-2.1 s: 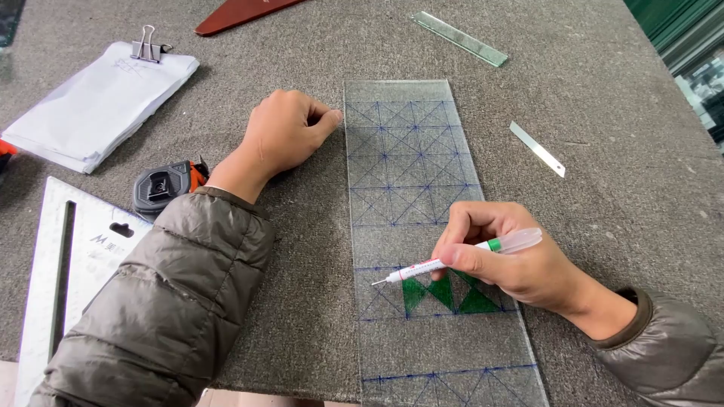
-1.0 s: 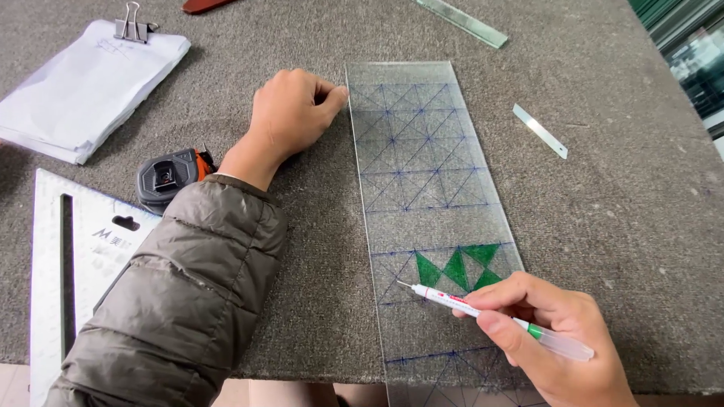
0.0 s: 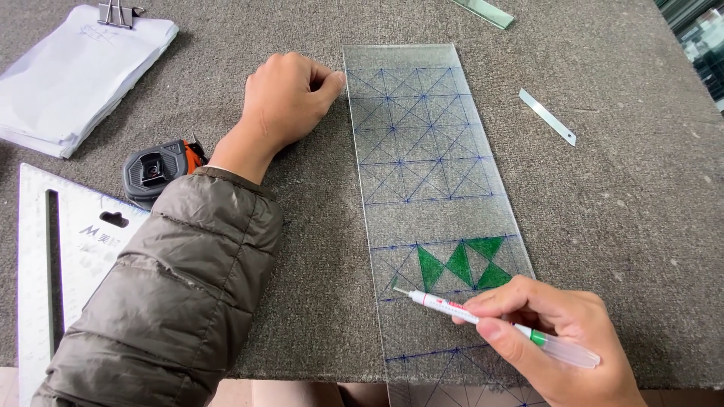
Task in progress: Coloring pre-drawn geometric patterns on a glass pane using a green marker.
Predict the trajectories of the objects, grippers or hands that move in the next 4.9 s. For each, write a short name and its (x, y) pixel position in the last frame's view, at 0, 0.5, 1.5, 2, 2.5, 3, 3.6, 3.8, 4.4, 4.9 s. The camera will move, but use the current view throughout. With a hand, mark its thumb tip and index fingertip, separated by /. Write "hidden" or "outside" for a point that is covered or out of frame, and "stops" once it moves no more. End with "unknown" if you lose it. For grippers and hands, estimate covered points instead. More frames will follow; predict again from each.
white marker with green band: (499, 324) (500, 318) (489, 323) (485, 333) (485, 331) (490, 327) (489, 330) (485, 330) (495, 316) (512, 309)
right hand: (483, 324)/(476, 324) (483, 316)/(469, 312) (475, 324)/(467, 320) (471, 338)/(464, 331) (471, 337)/(464, 332) (475, 329)/(468, 325) (473, 334)/(465, 327) (471, 335)/(463, 328) (478, 316)/(469, 312) (500, 303)/(479, 308)

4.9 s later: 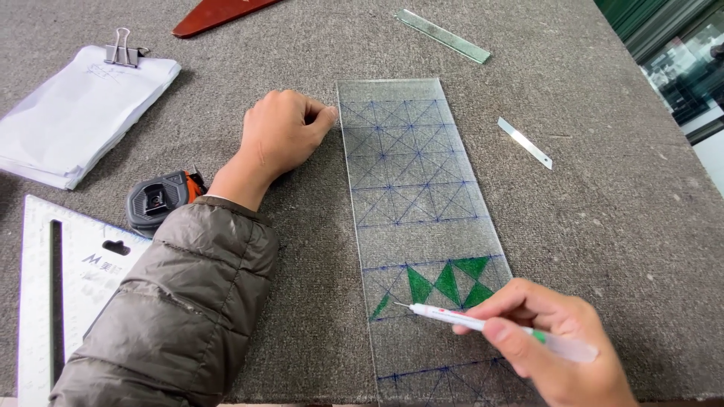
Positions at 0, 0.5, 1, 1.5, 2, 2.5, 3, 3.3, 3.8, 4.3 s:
white marker with green band: (498, 328) (470, 217) (465, 246) (462, 243) (468, 244) (462, 241) (468, 242) (464, 240) stops
right hand: (485, 322)/(467, 328) (455, 213)/(469, 216) (447, 248)/(461, 254) (444, 243)/(455, 251) (447, 244)/(469, 249) (445, 241)/(456, 248) (444, 240)/(471, 244) (443, 239)/(461, 246) stops

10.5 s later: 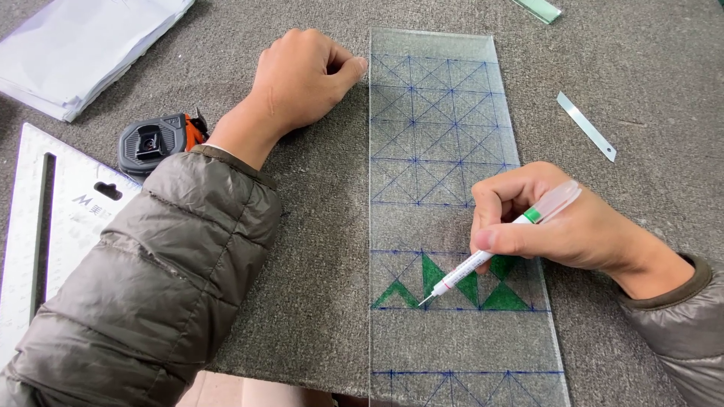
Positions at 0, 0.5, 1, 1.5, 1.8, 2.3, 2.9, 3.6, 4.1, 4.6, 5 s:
right hand: (475, 243)/(496, 249) (480, 239)/(499, 249) (472, 246)/(490, 255) (471, 243)/(484, 252) (471, 242)/(488, 252) (471, 242)/(485, 253) (473, 244)/(495, 256) (470, 245)/(485, 254) (469, 246)/(484, 255) stops

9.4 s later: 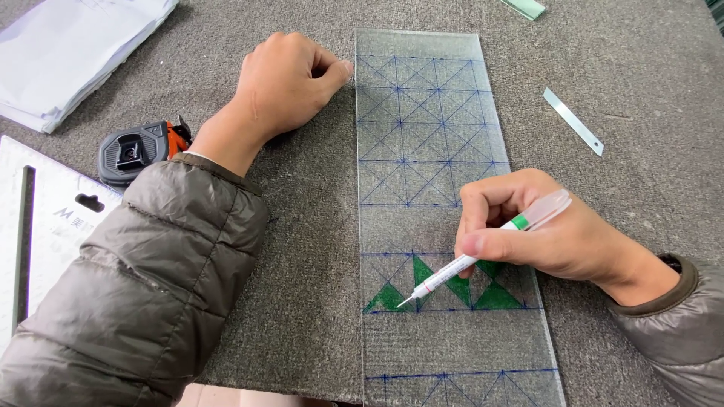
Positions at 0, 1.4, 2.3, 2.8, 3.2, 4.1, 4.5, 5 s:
white marker with green band: (486, 250) (480, 254) (475, 254) (475, 259) (473, 259) (580, 217) (548, 393) (502, 357)
left hand: (345, 66)/(303, 85) (345, 65)/(301, 82) (344, 66)/(301, 83) (345, 67)/(302, 84) (342, 68)/(301, 82) (347, 64)/(312, 94) (347, 69)/(332, 91) (344, 68)/(315, 93)
right hand: (459, 248)/(480, 254) (454, 253)/(472, 263) (451, 255)/(463, 262) (450, 259)/(462, 266) (448, 260)/(460, 267) (591, 196)/(584, 209) outside/(566, 388) (498, 350)/(487, 339)

